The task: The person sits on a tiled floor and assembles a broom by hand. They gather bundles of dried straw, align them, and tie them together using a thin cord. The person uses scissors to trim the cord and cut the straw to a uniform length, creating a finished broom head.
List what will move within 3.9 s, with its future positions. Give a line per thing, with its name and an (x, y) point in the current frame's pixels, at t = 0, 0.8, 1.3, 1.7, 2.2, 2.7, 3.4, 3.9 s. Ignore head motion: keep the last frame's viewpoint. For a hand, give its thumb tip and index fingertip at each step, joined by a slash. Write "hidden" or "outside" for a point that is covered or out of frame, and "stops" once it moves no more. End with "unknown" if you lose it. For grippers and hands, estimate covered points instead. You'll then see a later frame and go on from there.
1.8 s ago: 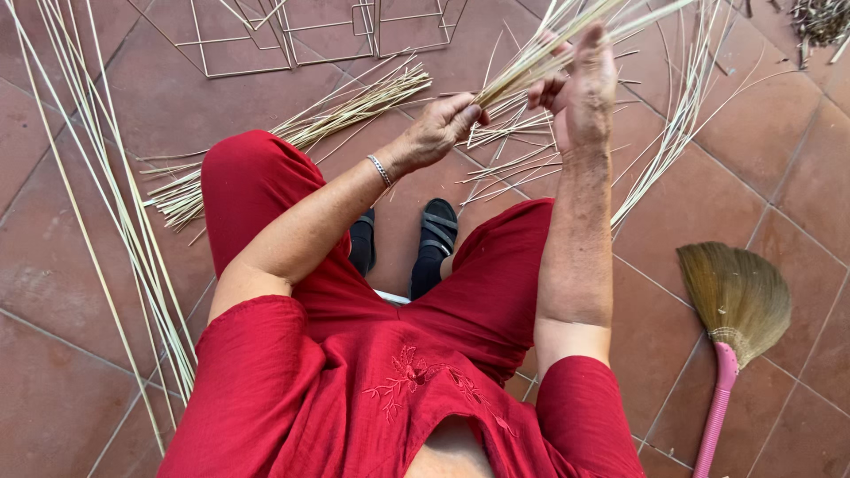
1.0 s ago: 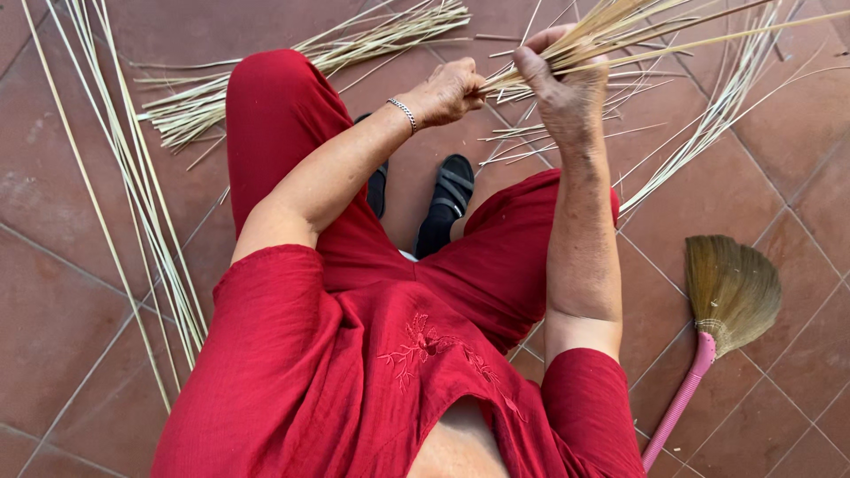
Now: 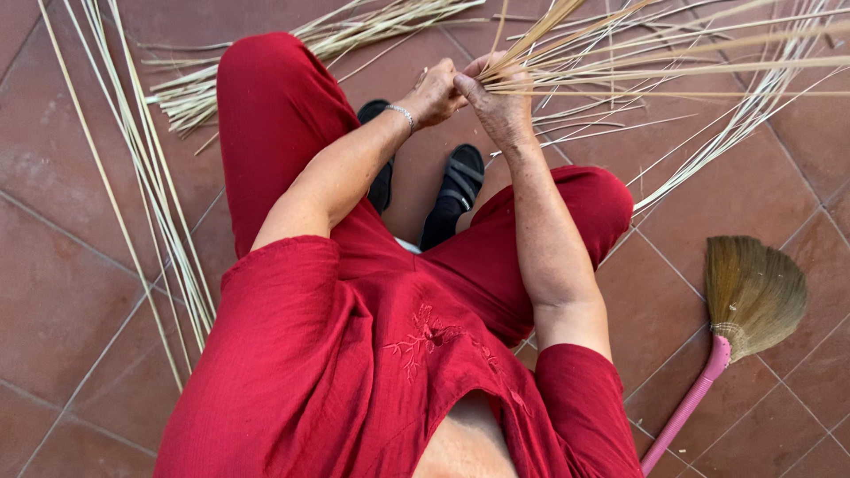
bundle of tan straw sticks: (564, 60) (572, 61) (578, 43) (592, 43) (618, 42) (592, 44) (523, 124) (509, 135)
black scissors: hidden hidden hidden hidden hidden (541, 240) (503, 244) (534, 241)
left hand: (470, 100)/(456, 87) (381, 75)/(383, 67) (368, 79)/(367, 67) (480, 64)/(495, 17) (606, 63)/(596, 71) (567, 57)/(559, 69) (479, 125)/(477, 126) (469, 133)/(467, 133)
right hand: (458, 77)/(468, 74) (556, 42)/(561, 44) (577, 38)/(574, 34) (561, 37)/(558, 30) (511, 52)/(509, 55) (617, 164)/(609, 159) (473, 250)/(496, 253) (520, 249)/(505, 225)

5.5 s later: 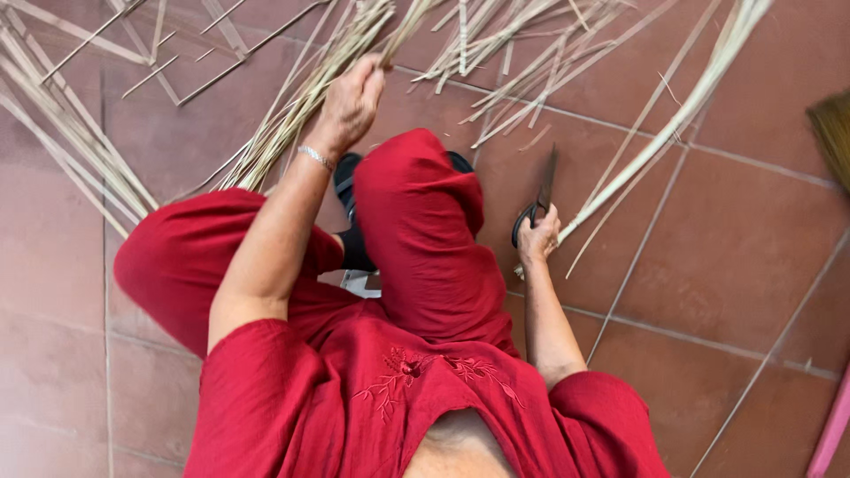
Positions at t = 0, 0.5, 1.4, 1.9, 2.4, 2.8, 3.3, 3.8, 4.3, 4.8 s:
bundle of tan straw sticks: (398, 37) (372, 28) (337, 17) (349, 18) (383, 19) hidden hidden hidden hidden hidden
bundle of long pale straw strips: (677, 122) (677, 122) (677, 122) (646, 187) (647, 190) (602, 98) outside (531, 8) (535, 30) (557, 27)
black scissors: (541, 203) (538, 183) stops
right hand: (523, 213)/(552, 198) (513, 228)/(538, 211) (532, 208)/(543, 206) (566, 220)/(594, 233) (593, 199)/(586, 197) (572, 95)/(566, 96) (517, 69)/(497, 65) (486, 78)/(474, 74) (463, 80)/(458, 84) (484, 72)/(468, 71)

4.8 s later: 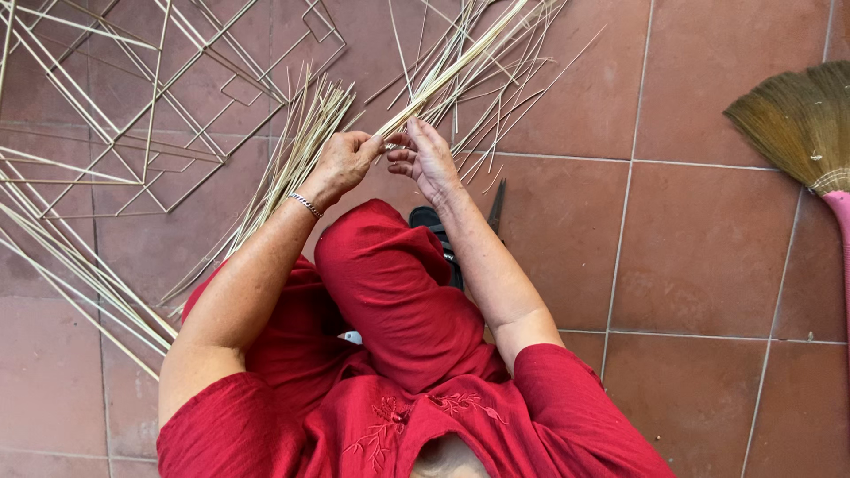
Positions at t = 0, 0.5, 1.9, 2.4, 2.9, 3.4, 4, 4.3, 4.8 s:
bundle of long pale straw strips: (454, 69) (389, 16) (503, 85) (462, 57) (439, 32) (442, 59) (457, 38) (455, 28) (421, 6)
left hand: (379, 137)/(379, 148) (356, 71)/(360, 83) (352, 155)/(357, 162) (275, 136)/(279, 129) (252, 137)/(256, 144) (261, 151)/(260, 154) (253, 161)/(254, 159) (242, 157)/(250, 167) (254, 154)/(264, 166)
right hand: (415, 121)/(402, 123) (431, 136)/(420, 137) (551, 51)/(532, 47) (566, 10)/outside outside (558, 7)/outside (547, 17)/(551, 4) (555, 10)/outside (550, 24)/(548, 0)

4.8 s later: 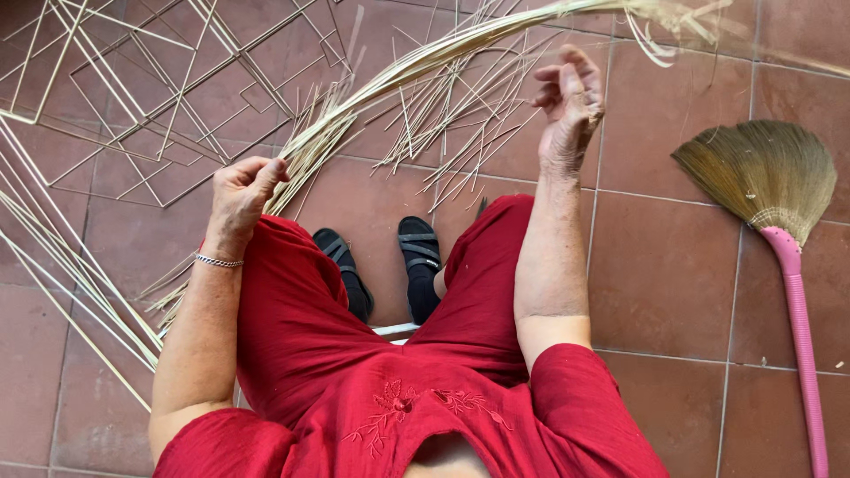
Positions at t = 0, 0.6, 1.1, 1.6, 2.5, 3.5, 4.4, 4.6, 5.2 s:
bundle of long pale straw strips: (452, 46) (483, 85) (466, 75) (430, 93) (422, 91) (447, 104) (434, 82) (451, 90) (508, 80)
left hand: (279, 163)/(285, 176) (297, 180)/(302, 187) (283, 171)/(289, 188) (271, 169)/(277, 183) (264, 185)/(267, 198) (218, 183)/(221, 188) (333, 163)/(336, 167) (367, 177)/(363, 178) (419, 192)/(401, 175)
right hand: (567, 75)/(566, 54) (577, 51)/(602, 42) (583, 66)/(585, 60) (586, 64)/(579, 65) (555, 57)/(554, 55) (635, 72)/(633, 83) (555, 147)/(550, 135) (453, 151)/(443, 124) (460, 151)/(457, 132)

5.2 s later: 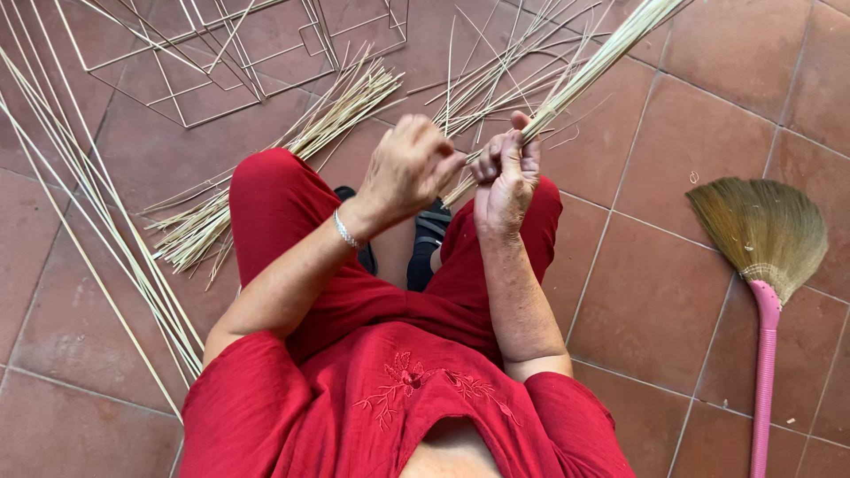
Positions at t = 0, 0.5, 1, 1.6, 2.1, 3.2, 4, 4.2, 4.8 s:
bundle of long pale straw strips: (584, 73) (622, 100) (657, 143) (625, 107) (609, 125) (623, 126) (599, 122) (594, 119) (604, 126)
thin straw tying cord: hidden hidden (606, 93) (574, 124) (571, 125) (601, 151) (584, 156) (570, 145) (551, 151)
left hand: (465, 165)/(452, 144) (592, 118)/(578, 121) (639, 133)/(623, 136) (542, 115)/(545, 112) (541, 111)/(539, 111) (581, 158)/(582, 144) (573, 163)/(567, 165) (567, 134)/(553, 139) (506, 81)/(549, 100)
right hand: (515, 134)/(516, 114) (561, 168)/(555, 156) (641, 158)/(623, 151) (601, 162)/(578, 165) (590, 173)/(569, 171) (599, 184)/(578, 175) (582, 181)/(564, 178) (577, 182)/(561, 176) (585, 181)/(570, 173)

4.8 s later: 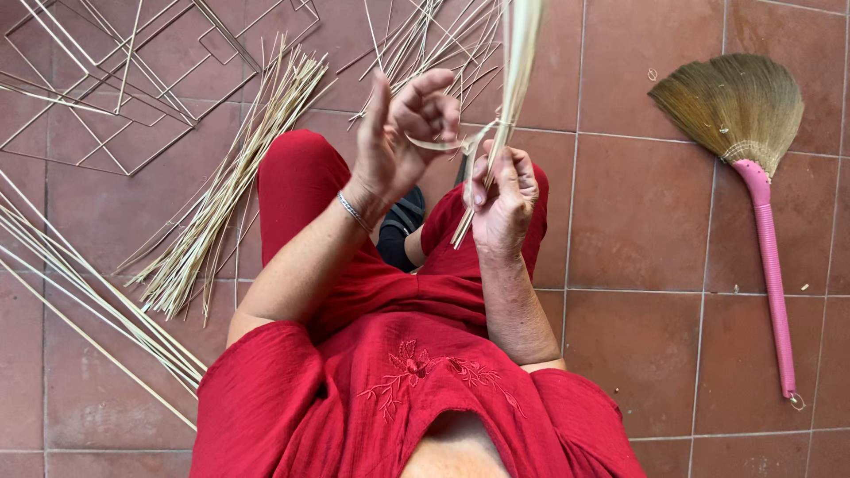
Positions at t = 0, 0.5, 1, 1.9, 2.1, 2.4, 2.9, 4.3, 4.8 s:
bundle of long pale straw strips: (514, 93) (517, 97) (509, 99) (498, 100) (489, 101) (492, 102) (482, 104) (532, 105) (554, 101)
thin straw tying cord: (458, 142) (477, 168) (497, 147) (485, 142) (476, 141) (487, 139) (479, 169) (496, 120) (366, 167)
left hand: (384, 86)/(442, 88) (457, 123)/(486, 130) (486, 153)/(480, 143) (468, 144)/(457, 141) (462, 149)/(454, 131) (473, 153)/(474, 134) (474, 179)/(474, 183) (426, 102)/(429, 107) (364, 120)/(353, 78)
right hand: (511, 155)/(494, 151) (509, 162)/(494, 160) (501, 169)/(492, 170) (496, 165)/(480, 163) (490, 166)/(479, 165) (490, 165)/(482, 163) (481, 166)/(482, 154) (533, 140)/(511, 136) (571, 94)/(563, 81)

